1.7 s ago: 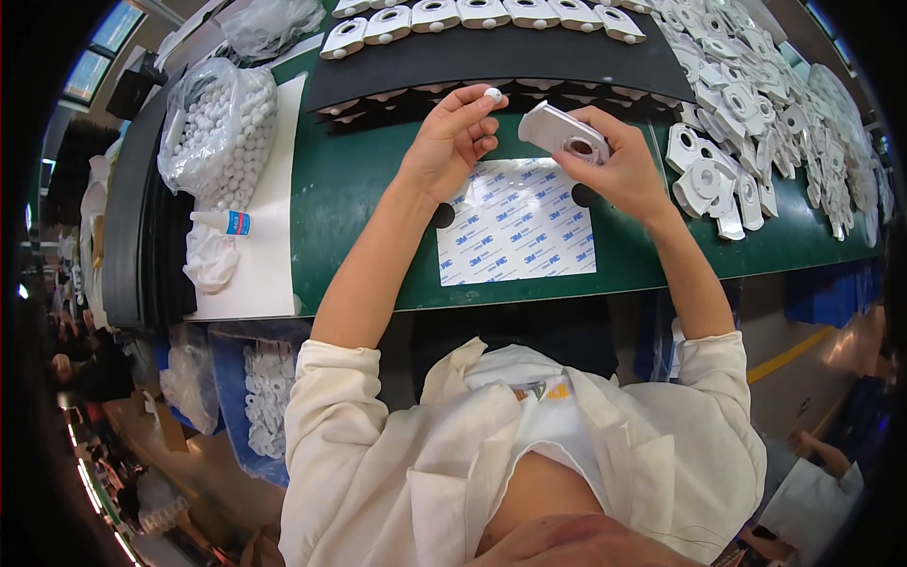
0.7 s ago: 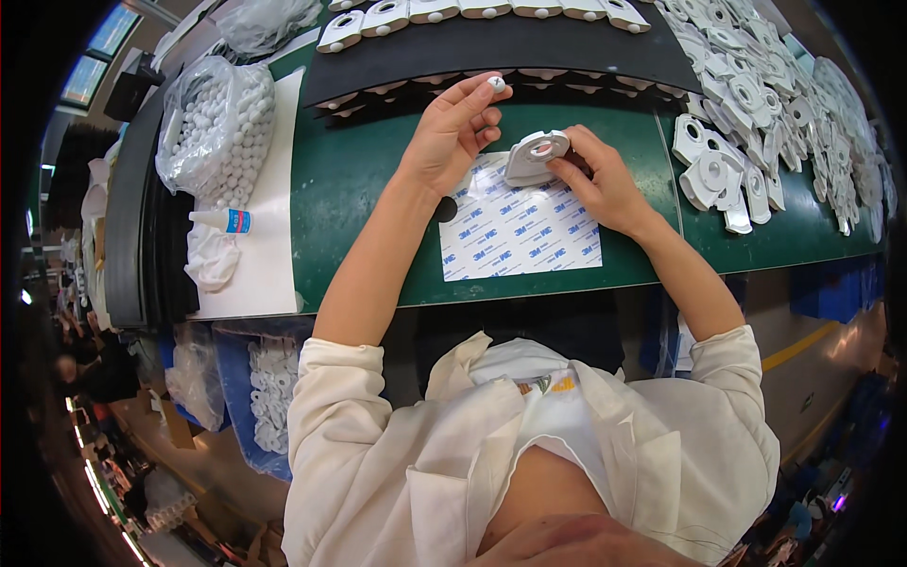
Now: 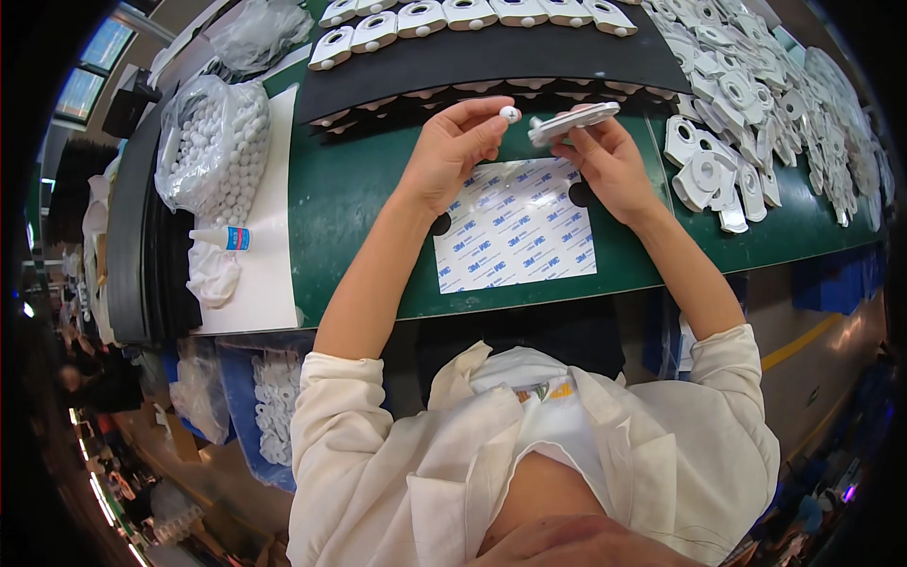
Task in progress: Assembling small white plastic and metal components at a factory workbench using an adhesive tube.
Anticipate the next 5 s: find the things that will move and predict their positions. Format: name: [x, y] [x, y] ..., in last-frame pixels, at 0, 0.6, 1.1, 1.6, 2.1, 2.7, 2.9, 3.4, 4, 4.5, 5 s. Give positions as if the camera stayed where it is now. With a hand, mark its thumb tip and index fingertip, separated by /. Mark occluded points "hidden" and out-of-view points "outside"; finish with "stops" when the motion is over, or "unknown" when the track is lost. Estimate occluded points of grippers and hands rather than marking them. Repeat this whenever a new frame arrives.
white plastic housing with round hole: [574, 123] [577, 120] [579, 121] [667, 30] [640, 21] stops
small white ball: [510, 115] [526, 136] [538, 160] hidden hidden hidden hidden hidden hidden hidden hidden
white plastic housing with round hole: [697, 180] [697, 180] [697, 180] [697, 180] [697, 180] [697, 180] [697, 180] [697, 180] [696, 181] [638, 165] [646, 170]
left hand: [503, 120]/[507, 103] [524, 145]/[521, 126] [548, 177]/[537, 131] [461, 95]/[535, 101] [471, 102]/[499, 125] [455, 91]/[498, 102] [457, 90]/[498, 100] [456, 91]/[492, 95] [299, 50]/[292, 37] [224, 102]/[210, 111] [178, 104]/[173, 106]
right hand: [568, 137]/[556, 125] [580, 128]/[564, 114] [582, 136]/[569, 111] [679, 25]/[679, 20] [649, 17]/[654, 19] [604, 25]/[605, 9] [647, 21]/[646, 2] [686, 65]/[688, 50] [695, 187]/[725, 165] [656, 180]/[660, 157] [658, 172]/[659, 144]

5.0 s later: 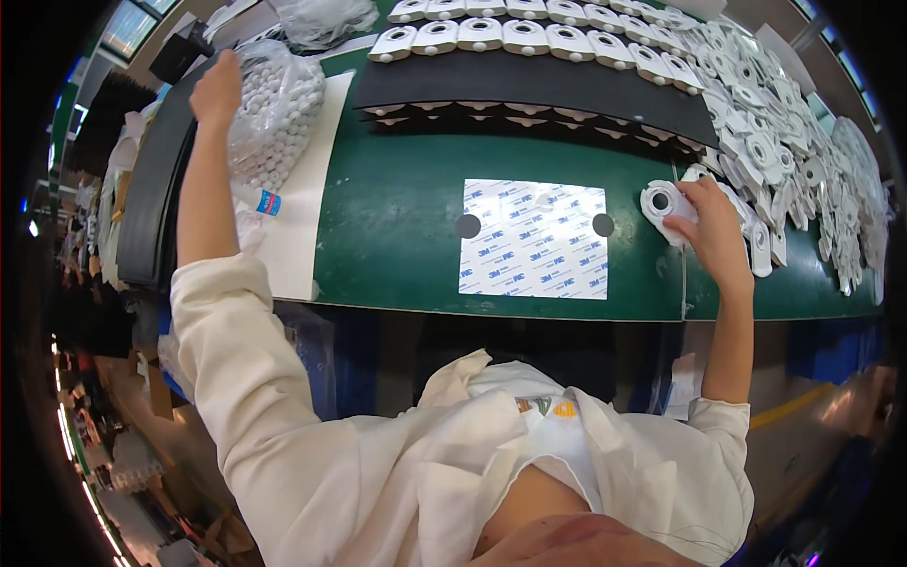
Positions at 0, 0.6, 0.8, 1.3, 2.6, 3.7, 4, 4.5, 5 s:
white plastic housing with round hole: [667, 210] [576, 177] [567, 185] [564, 188] [619, 154] [434, 60] [376, 85] stops
handful of small white balls: hidden [351, 53] [504, 126] [513, 154] [537, 155] [514, 162] [504, 169] stops
left hand: [235, 61]/[228, 62] [340, 11]/[350, 21] [509, 78]/[535, 94] [538, 121]/[544, 117] [572, 174]/[564, 153] [537, 121]/[537, 136] [517, 120]/[525, 135] stops
right hand: [676, 216]/[681, 190] [594, 188]/[588, 175] [584, 191]/[580, 184] [583, 197]/[582, 188] [621, 164]/[606, 148] [446, 53]/[450, 36] [379, 77]/[390, 76] [381, 82]/[389, 61] [388, 102]/[395, 71]

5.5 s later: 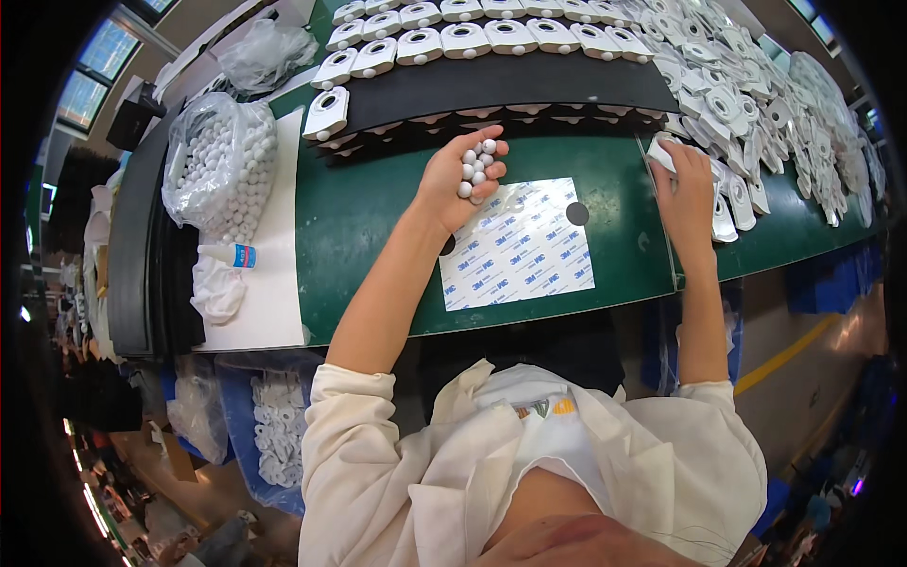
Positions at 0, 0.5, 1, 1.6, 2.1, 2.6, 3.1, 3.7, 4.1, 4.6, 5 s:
white plastic housing with round hole: [663, 153] [632, 190] [592, 189] [528, 188] [521, 198] [584, 144] [579, 144] [506, 74] [375, 93] stops
left hand: [482, 134]/[498, 130] [472, 118]/[497, 130] [491, 124]/[499, 117] [494, 126]/[501, 117] [495, 127]/[505, 117] [526, 158]/[529, 141] [541, 174]/[535, 159] [503, 123]/[506, 146] [464, 112]/[489, 127] [470, 126]/[493, 124] [479, 112]/[491, 130]
right hand: [655, 162]/[658, 139] [644, 201]/[655, 184] [615, 194]/[607, 174] [550, 191]/[545, 181] [550, 194]/[544, 183] [593, 154]/[578, 140] [587, 155]/[575, 139] [534, 82]/[525, 63] [380, 79]/[389, 75] [460, 88]/[453, 71] [692, 192]/[694, 174]

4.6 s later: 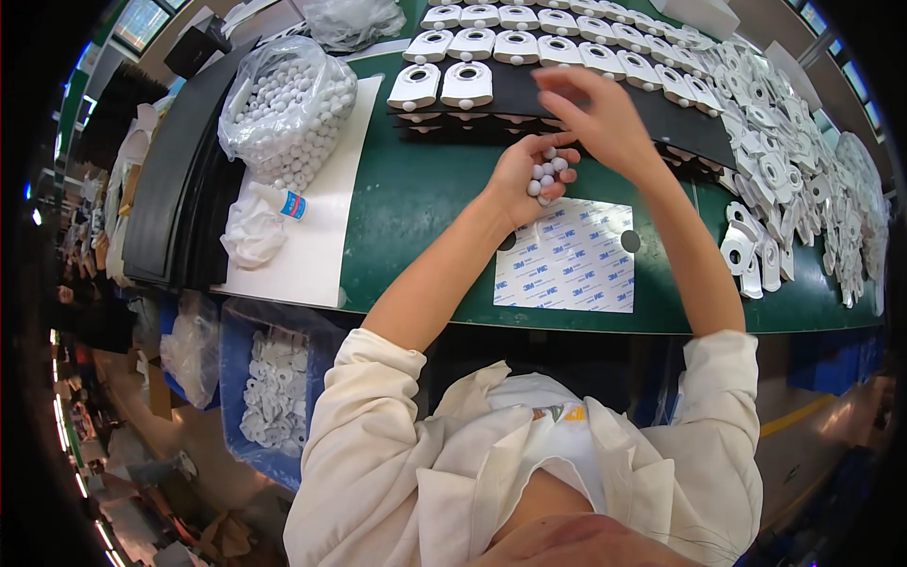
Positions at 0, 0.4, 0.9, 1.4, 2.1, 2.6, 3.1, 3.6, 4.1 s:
white plastic housing with round hole: [737, 249] [734, 250] [729, 318] [718, 376] [718, 376] [718, 376] hidden hidden hidden
white plastic housing with round hole: [743, 220] [743, 220] [743, 220] [723, 236] [712, 244] [702, 196] [602, 197] [598, 203] [619, 194]
left hand: [551, 136]/[571, 140] [564, 125]/[569, 146] [572, 136]/[578, 130] [579, 142]/[588, 138] [576, 140]/[587, 136] [575, 137]/[583, 137] [576, 138]/[582, 133] [574, 137]/[583, 132] [580, 146]/[583, 137]
right hand: [554, 98]/[549, 81] [732, 247]/[738, 231] [709, 253]/[703, 227] [742, 259]/[731, 230] [727, 269]/[720, 240] [713, 212]/[713, 195] [618, 209]/[612, 196] [615, 214]/[611, 203] [626, 203]/[621, 188]

